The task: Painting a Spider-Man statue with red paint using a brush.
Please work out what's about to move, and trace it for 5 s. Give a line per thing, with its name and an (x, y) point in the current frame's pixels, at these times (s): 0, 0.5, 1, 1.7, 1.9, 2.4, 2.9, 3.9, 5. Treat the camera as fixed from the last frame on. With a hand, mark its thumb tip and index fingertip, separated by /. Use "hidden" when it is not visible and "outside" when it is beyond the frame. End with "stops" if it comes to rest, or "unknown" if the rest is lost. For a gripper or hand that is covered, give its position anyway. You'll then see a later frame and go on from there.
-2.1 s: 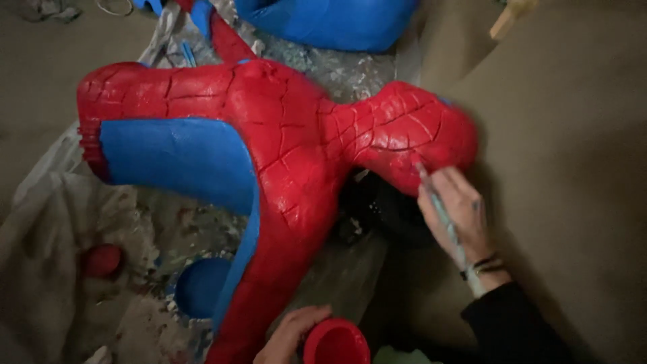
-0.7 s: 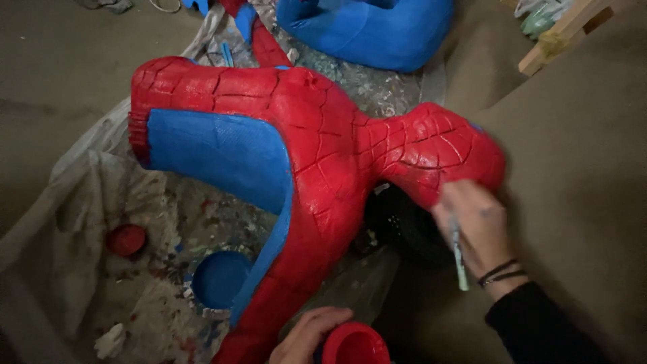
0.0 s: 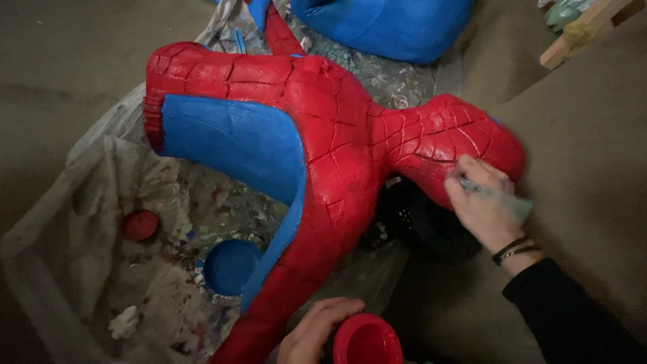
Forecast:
long teal-handled paintbrush: (485, 192) (461, 196) (444, 196) (425, 239) (556, 175) (542, 234) (555, 233) (588, 184) (470, 274)
open jar of red paint: (366, 344) (368, 344) (370, 344) (363, 341) (364, 340) (355, 336) (357, 339) (362, 343) (366, 344)
left hand: (344, 333)/(355, 307) (344, 332)/(355, 306) (358, 340)/(359, 304) (343, 333)/(350, 305) (342, 329)/(350, 305) (335, 334)/(339, 304) (340, 339)/(343, 309) (343, 347)/(351, 317) (348, 347)/(356, 314)
right hand: (443, 187)/(449, 187) (436, 181)/(441, 175) (427, 173)/(431, 165) (418, 231)/(414, 223) (486, 168)/(488, 165) (499, 213)/(502, 221) (513, 211)/(515, 220) (523, 180)/(531, 190) (463, 224)/(458, 232)

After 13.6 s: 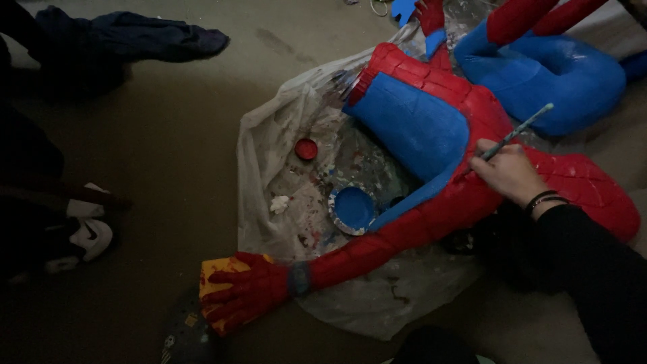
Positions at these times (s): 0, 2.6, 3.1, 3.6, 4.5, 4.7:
long teal-handled paintbrush: (508, 139) (525, 234) (518, 227) (502, 256) (477, 235) (476, 256)
right hand: (472, 161)/(483, 161) (477, 235)/(480, 223) (472, 228)/(470, 219) (476, 241)/(471, 226) (453, 224)/(453, 215) (449, 252)/(445, 236)

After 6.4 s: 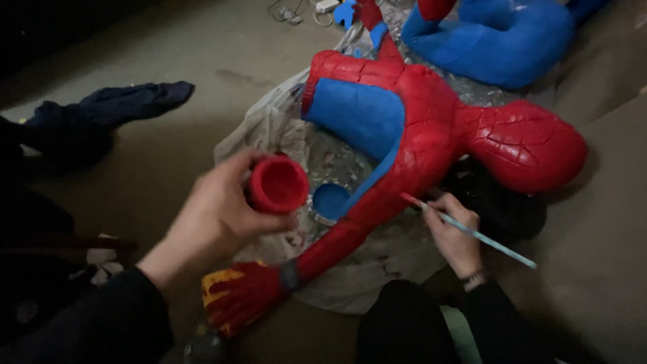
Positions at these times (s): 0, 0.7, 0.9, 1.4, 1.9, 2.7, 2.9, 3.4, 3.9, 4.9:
long teal-handled paintbrush: (467, 230) (427, 213) (430, 212) (442, 245) (439, 240) (424, 217) (430, 225) (425, 216) (439, 193) (416, 187)
open jar of red paint: (278, 185) (249, 172) (251, 170) (248, 171) (252, 168) (255, 167) stops
left hand: (294, 230)/(279, 162) (271, 210)/(242, 144) (273, 209)/(245, 145) (272, 207)/(240, 145) (272, 210)/(239, 145) (278, 206)/(247, 142) (277, 207)/(247, 141) (277, 206)/(245, 145) (280, 207)/(248, 143) (281, 207)/(250, 140)
right hand: (429, 205)/(432, 206) (397, 197)/(405, 198) (402, 200)/(410, 203) (420, 223)/(423, 221) (421, 216)/(427, 221) (401, 193)/(407, 198) (405, 210)/(414, 215) (400, 207)/(408, 208) (404, 181)/(412, 182) (392, 181)/(395, 177)

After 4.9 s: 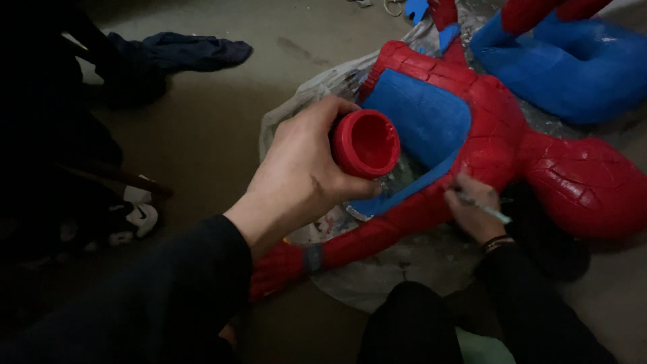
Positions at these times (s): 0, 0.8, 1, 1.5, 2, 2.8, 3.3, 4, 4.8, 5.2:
long teal-handled paintbrush: (477, 204) (486, 194) (489, 194) (488, 218) (489, 231) (482, 239) (455, 241) (461, 223) (507, 233) (580, 223)
open jar of red paint: (366, 144) (368, 142) (368, 141) (369, 138) (368, 137) (371, 139) (371, 138) (375, 137) (388, 153) (390, 185)
left hand: (381, 192)/(362, 116) (383, 192)/(364, 114) (384, 192)/(365, 113) (386, 192)/(365, 113) (385, 188)/(365, 111) (385, 186)/(365, 108) (384, 187)/(366, 110) (391, 185)/(371, 108) (393, 193)/(387, 118) (379, 217)/(403, 150)
right hand: (452, 192)/(455, 188) (462, 184)/(467, 180) (458, 187)/(462, 172) (452, 205)/(458, 205) (454, 210)/(462, 213) (434, 226)/(433, 225) (444, 209)/(443, 216) (413, 218)/(416, 216) (449, 199)/(456, 200) (528, 193)/(516, 183)

